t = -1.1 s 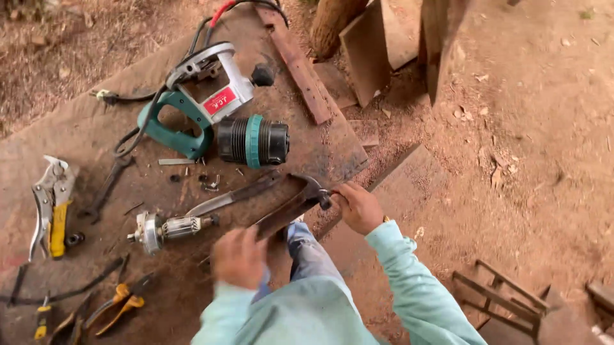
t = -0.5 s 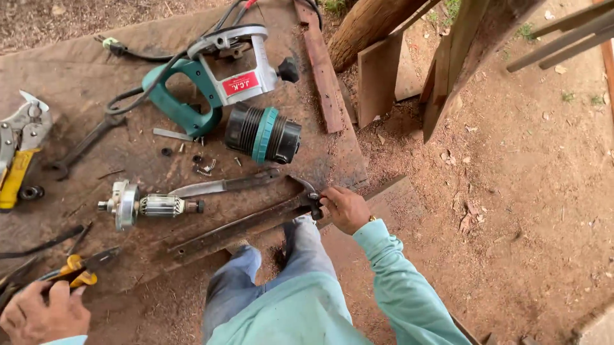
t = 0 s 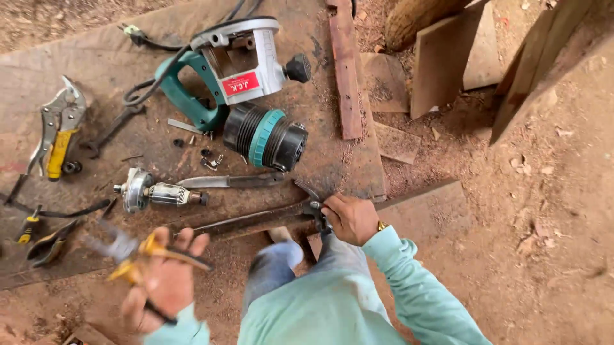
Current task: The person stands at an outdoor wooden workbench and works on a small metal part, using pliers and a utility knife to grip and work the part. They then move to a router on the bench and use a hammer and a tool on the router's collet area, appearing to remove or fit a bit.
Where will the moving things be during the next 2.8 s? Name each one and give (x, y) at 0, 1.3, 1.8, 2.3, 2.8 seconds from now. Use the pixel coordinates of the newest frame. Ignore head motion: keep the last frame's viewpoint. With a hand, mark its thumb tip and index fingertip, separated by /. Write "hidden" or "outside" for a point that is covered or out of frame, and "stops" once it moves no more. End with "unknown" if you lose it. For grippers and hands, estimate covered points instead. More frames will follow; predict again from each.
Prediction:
yellow-handled combination pliers: (136, 257) (325, 235) (320, 232) (322, 239) (315, 241)
left hand: (138, 287)/(150, 249) (311, 251)/(303, 252) (307, 252)/(303, 254) (311, 255)/(302, 256) (305, 259)/(298, 260)

